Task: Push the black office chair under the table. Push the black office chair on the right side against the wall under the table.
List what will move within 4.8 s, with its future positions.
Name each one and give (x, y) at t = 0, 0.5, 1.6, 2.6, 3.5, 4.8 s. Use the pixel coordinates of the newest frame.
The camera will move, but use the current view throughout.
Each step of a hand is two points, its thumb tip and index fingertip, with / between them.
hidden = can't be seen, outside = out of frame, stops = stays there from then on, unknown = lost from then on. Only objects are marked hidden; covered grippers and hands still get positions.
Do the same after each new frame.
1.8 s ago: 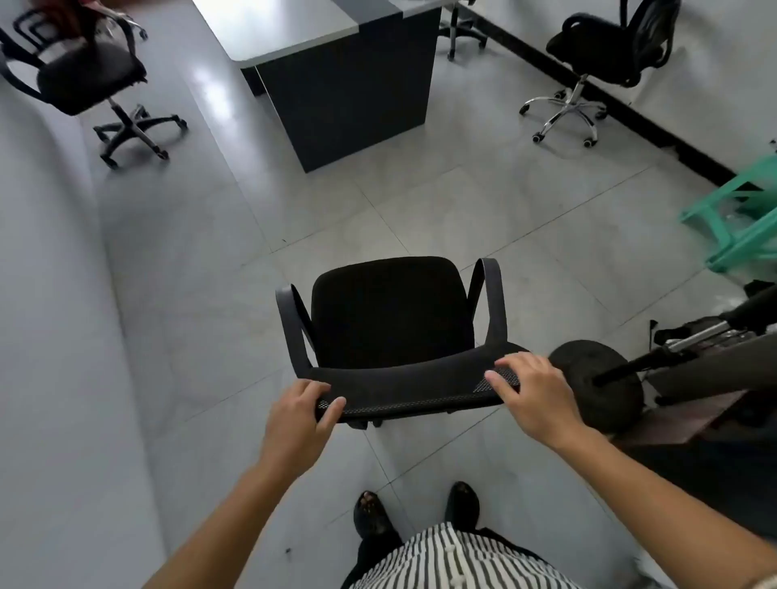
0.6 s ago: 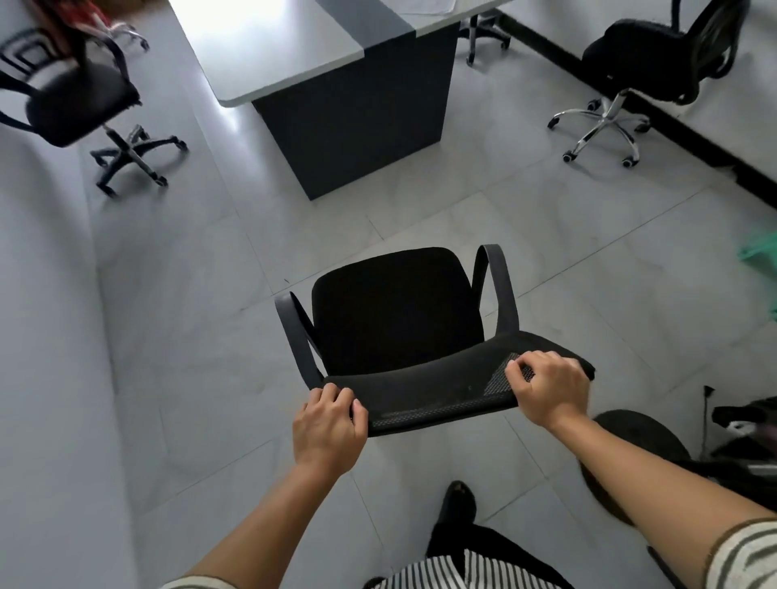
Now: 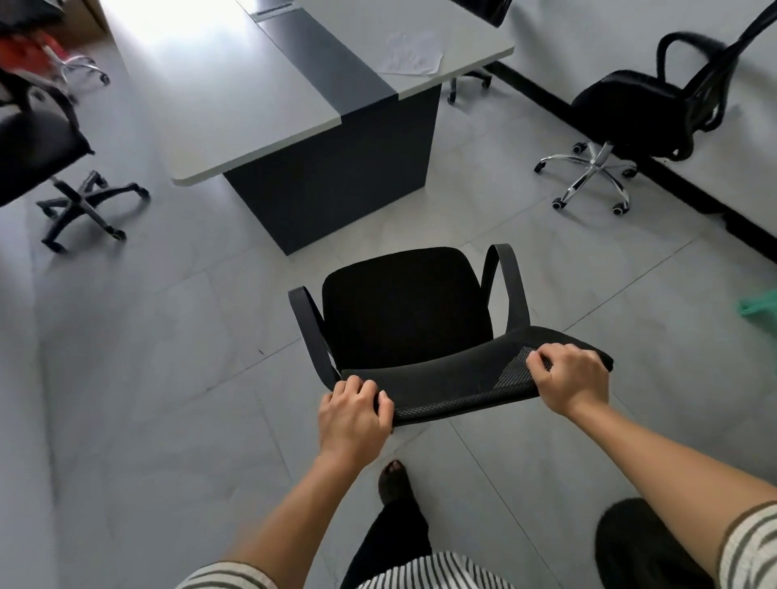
black mesh office chair: (415, 334) (418, 276) (404, 221) (380, 235) (359, 237) (359, 237)
left hand: (382, 392)/(375, 399) (388, 249)/(383, 262) (394, 151)/(378, 161) (350, 170)/(344, 175) (529, 115)/(531, 109) outside
right hand: (538, 351)/(542, 370) (514, 224)/(520, 246) (505, 104)/(513, 106) (472, 118)/(476, 125) (618, 130)/(615, 134) outside

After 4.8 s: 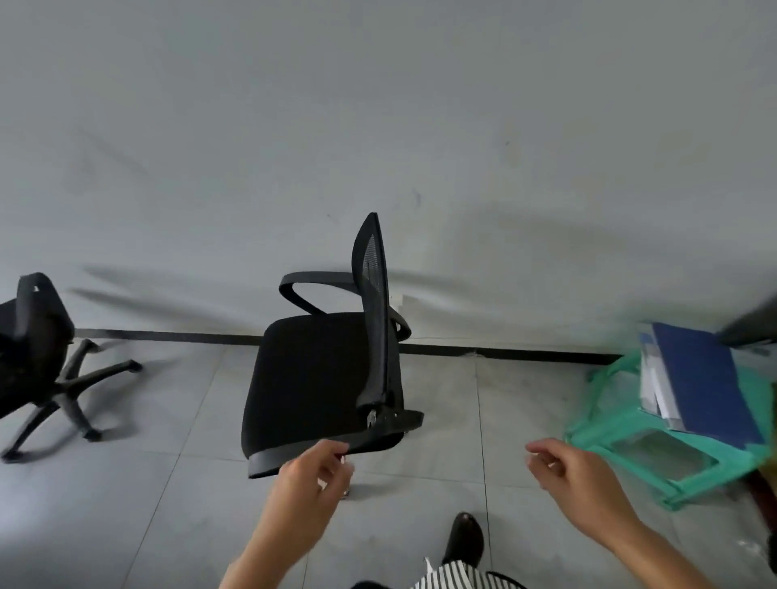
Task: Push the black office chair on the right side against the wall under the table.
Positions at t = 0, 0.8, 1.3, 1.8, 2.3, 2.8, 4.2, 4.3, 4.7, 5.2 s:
black mesh office chair with chrome base: (328, 376) (338, 384) (309, 389) (240, 405) (188, 417) (140, 430) outside outside outside outside
left hand: (352, 467)/(354, 453) (374, 319)/(369, 308) (326, 308)/(321, 315) (240, 324)/(240, 334) (154, 329)/(157, 340) (75, 307)/(88, 327) outside outside outside outside
right hand: (526, 465)/(523, 458) (383, 224)/(390, 221) (302, 227)/(300, 232) (226, 236)/(224, 238) (134, 247)/(131, 254) (18, 255)/(15, 260) outside outside outside outside

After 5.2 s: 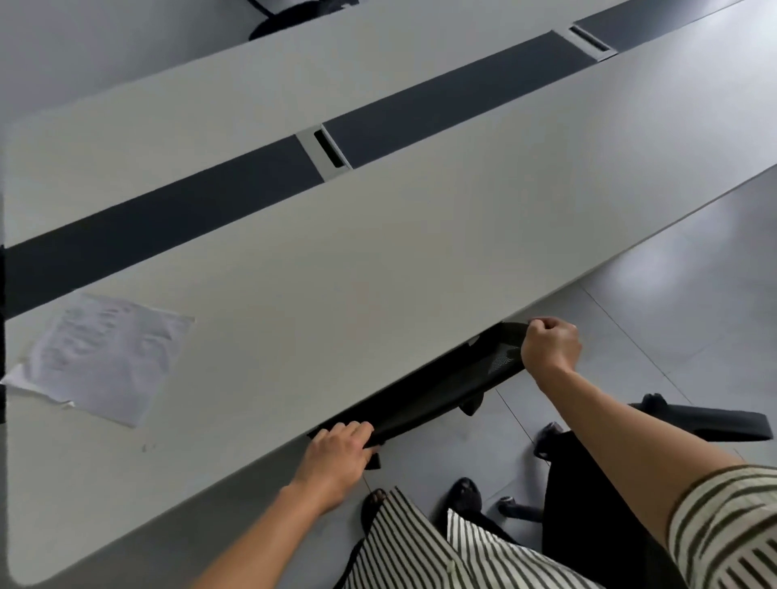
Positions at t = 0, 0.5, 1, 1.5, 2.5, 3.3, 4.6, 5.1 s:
black mesh office chair with chrome base: (431, 391) (416, 396) (475, 341) stops
black mesh office chair with black base: (607, 516) (607, 516) (672, 579) (670, 585) (767, 408) outside (715, 236) (715, 228)
left hand: (374, 442)/(368, 430) (417, 424)/(419, 406) (572, 502)/(584, 483) (649, 553)/(622, 532) outside outside outside outside
right hand: (541, 330)/(523, 335) (566, 387)/(584, 366) outside outside outside outside outside outside

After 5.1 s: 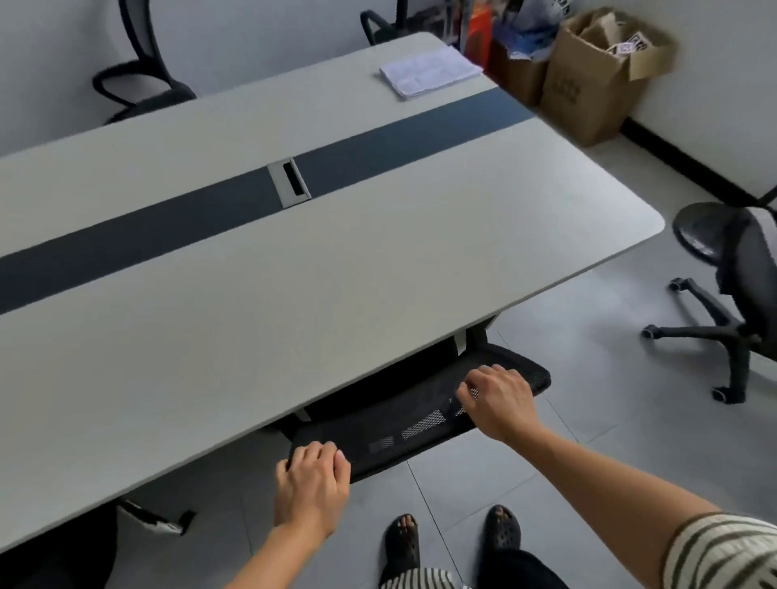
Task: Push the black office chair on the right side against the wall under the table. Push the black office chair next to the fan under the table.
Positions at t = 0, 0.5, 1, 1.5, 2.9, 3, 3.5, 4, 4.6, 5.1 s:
black mesh office chair with black base: (401, 401) (391, 358) stops
black mesh office chair with black base: (750, 285) (750, 285) (750, 285) (750, 285) outside outside outside outside outside (692, 59)
left hand: (337, 454)/(338, 470) (534, 414)/(533, 410) outside outside outside outside outside outside outside (729, 79)/(724, 97)
right hand: (463, 383)/(472, 397) (662, 517)/(657, 514) outside outside outside outside outside outside outside (707, 26)/(703, 39)

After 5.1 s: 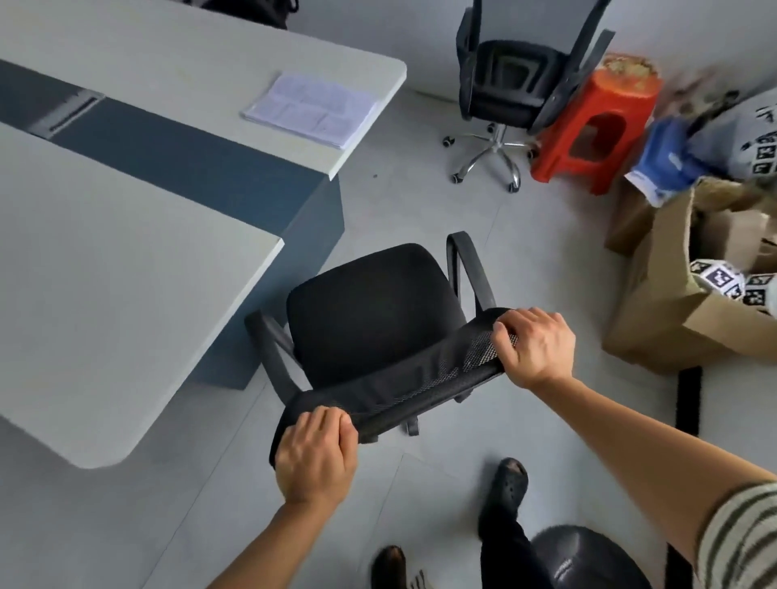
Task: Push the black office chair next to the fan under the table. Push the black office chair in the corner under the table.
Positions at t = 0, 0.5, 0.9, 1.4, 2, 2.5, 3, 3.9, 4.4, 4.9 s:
black mesh office chair with black base: (382, 340) (369, 247) (350, 228) (355, 205) (294, 334) stops
black mesh office chair with chrome base: (520, 79) (520, 79) (520, 79) (520, 79) (520, 79) (520, 79) (516, 72) (483, 76) (445, 72) (402, 69)
left hand: (341, 417)/(340, 431) (343, 308)/(344, 331) (356, 274)/(361, 297) (373, 237)/(382, 261) (444, 141)/(449, 143) (501, 60)/(500, 64) outside outside outside outside
right hand: (502, 322)/(507, 337) (447, 203)/(455, 220) (427, 166)/(433, 181) (421, 137)/(427, 151) (508, 126)/(500, 133) (582, 78)/(581, 83) outside outside outside outside

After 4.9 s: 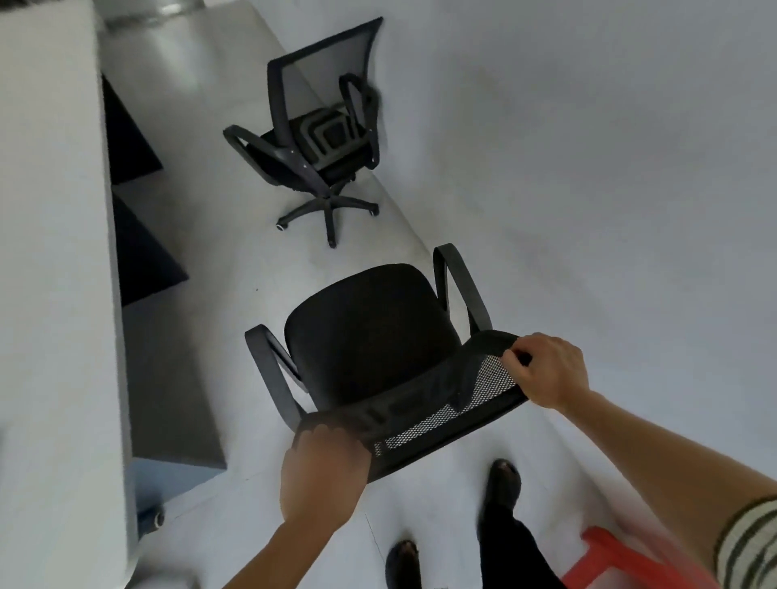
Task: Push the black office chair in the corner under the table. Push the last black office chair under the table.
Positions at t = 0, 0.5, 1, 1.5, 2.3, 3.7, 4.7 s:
black mesh office chair with chrome base: (382, 358) (337, 314) (274, 279) (234, 245) (172, 198) (102, 166) (139, 67)
left hand: (357, 441)/(346, 452) (343, 356)/(340, 376) (250, 296)/(253, 317) (224, 243)/(229, 262) (194, 178)/(205, 190) (100, 194)/(116, 204) (244, 46)/(248, 52)
right hand: (508, 349)/(518, 371) (431, 244)/(444, 254) (336, 197)/(349, 206) (276, 148)/(291, 156) (176, 111)/(191, 120) (87, 122)/(106, 131) (312, 35)/(309, 34)

